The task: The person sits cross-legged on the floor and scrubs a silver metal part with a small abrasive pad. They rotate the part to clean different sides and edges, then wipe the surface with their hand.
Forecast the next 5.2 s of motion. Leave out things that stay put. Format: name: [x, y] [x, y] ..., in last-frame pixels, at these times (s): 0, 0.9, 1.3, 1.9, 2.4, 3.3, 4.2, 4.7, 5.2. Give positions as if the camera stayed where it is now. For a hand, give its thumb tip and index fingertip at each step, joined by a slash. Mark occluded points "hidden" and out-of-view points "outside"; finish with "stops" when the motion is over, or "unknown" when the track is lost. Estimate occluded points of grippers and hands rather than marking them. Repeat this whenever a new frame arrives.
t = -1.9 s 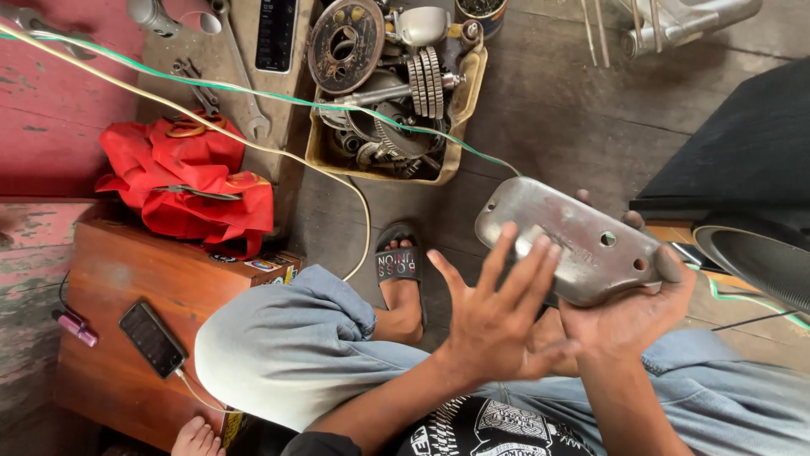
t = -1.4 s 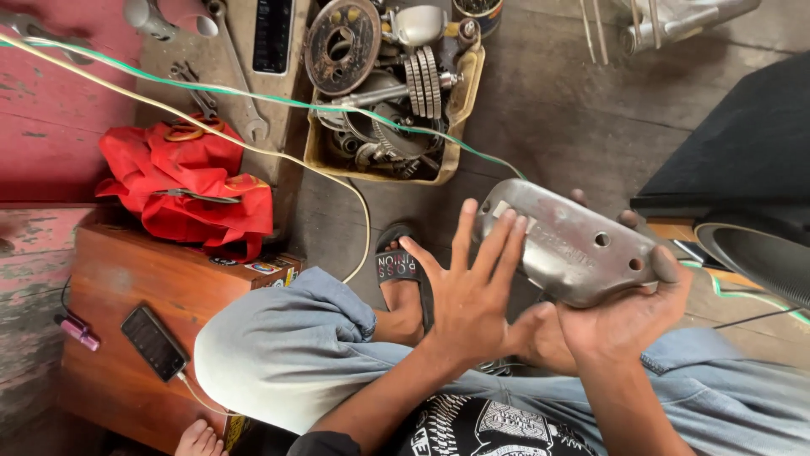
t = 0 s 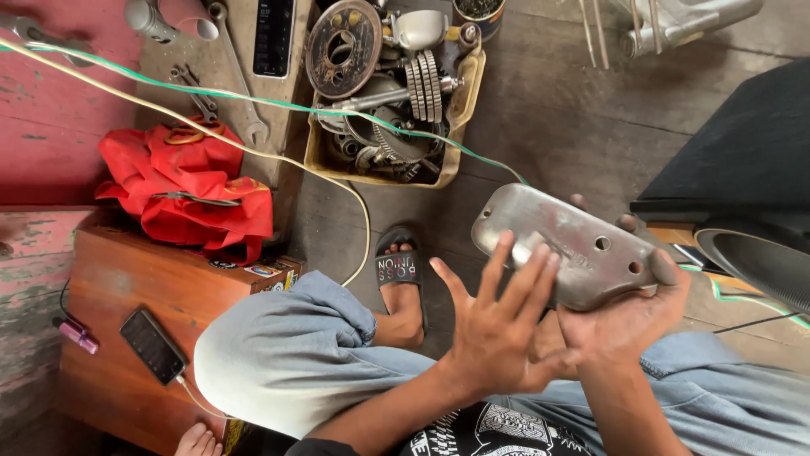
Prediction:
small abrasive pad: [532, 250] [528, 234] [534, 245] [522, 228] [532, 247] [544, 221] [536, 223] [558, 243] [537, 218]
left hand: [583, 353]/[555, 258] [575, 327]/[548, 237] [583, 343]/[554, 249] [570, 318]/[538, 232] [591, 352]/[555, 255] [583, 318]/[557, 226] [567, 324]/[548, 229] [588, 357]/[571, 253] [569, 327]/[548, 229]
right hand: [659, 255]/[632, 219] [664, 251]/[638, 215] [658, 253]/[633, 216] [654, 251]/[629, 216] [652, 252]/[627, 217] [677, 248]/[647, 210] [665, 242]/[636, 203] [661, 245]/[626, 212] [655, 249]/[622, 210]

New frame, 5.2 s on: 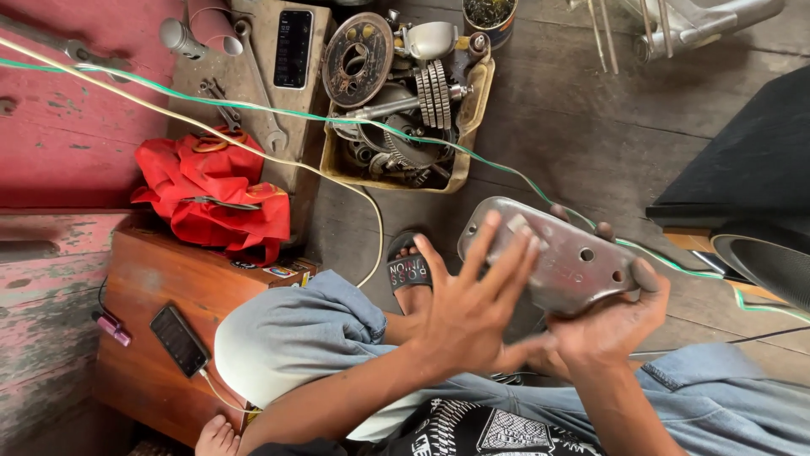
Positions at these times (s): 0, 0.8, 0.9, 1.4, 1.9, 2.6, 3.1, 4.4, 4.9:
small abrasive pad: [524, 232] [542, 248] [526, 231] [546, 251] [554, 266] [531, 231] [547, 251] [548, 263] [540, 245]
left hand: [555, 338]/[534, 242] [560, 350]/[551, 259] [552, 335]/[535, 240] [559, 362]/[555, 266] [570, 387]/[564, 279] [551, 332]/[542, 240] [555, 360]/[556, 266] [565, 383]/[559, 274] [557, 357]/[547, 254]
right hand: [640, 263]/[609, 225] [651, 267]/[621, 226] [651, 267]/[623, 227] [655, 266]/[626, 230] [653, 269]/[623, 229] [654, 267]/[625, 231] [651, 265]/[619, 227] stops

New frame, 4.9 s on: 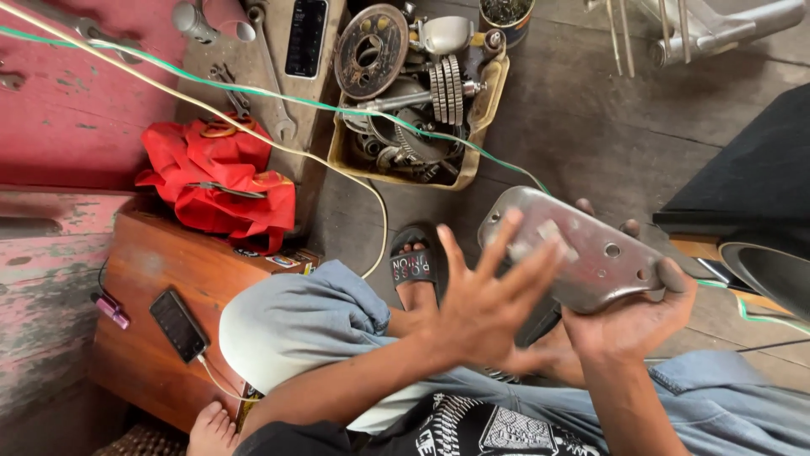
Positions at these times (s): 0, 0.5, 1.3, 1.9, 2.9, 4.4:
small abrasive pad: [554, 239] [551, 246] [548, 238] [524, 207] [540, 218] [567, 256]
left hand: [568, 352]/[562, 249] [569, 367]/[562, 257] [570, 361]/[560, 251] [556, 314]/[534, 212] [561, 325]/[553, 226] [570, 376]/[575, 266]

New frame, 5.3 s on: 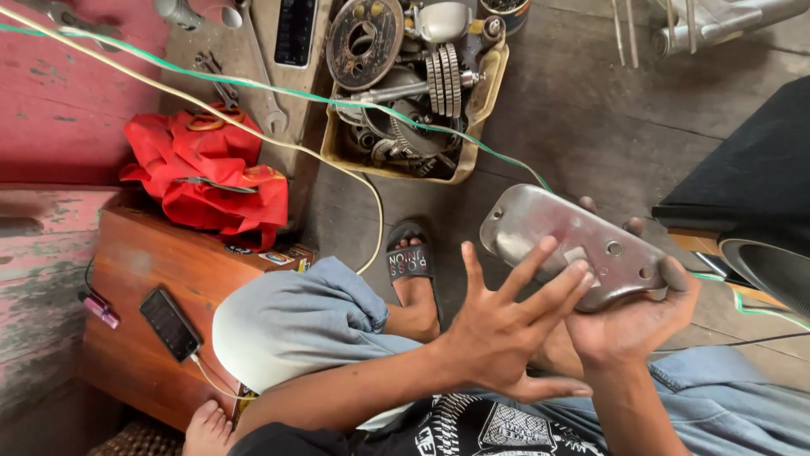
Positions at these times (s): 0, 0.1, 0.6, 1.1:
small abrasive pad: [578, 263] [555, 235] [561, 251] [550, 239]
left hand: [586, 392]/[586, 276] [566, 343]/[564, 247] [579, 378]/[572, 261] [572, 364]/[561, 251]

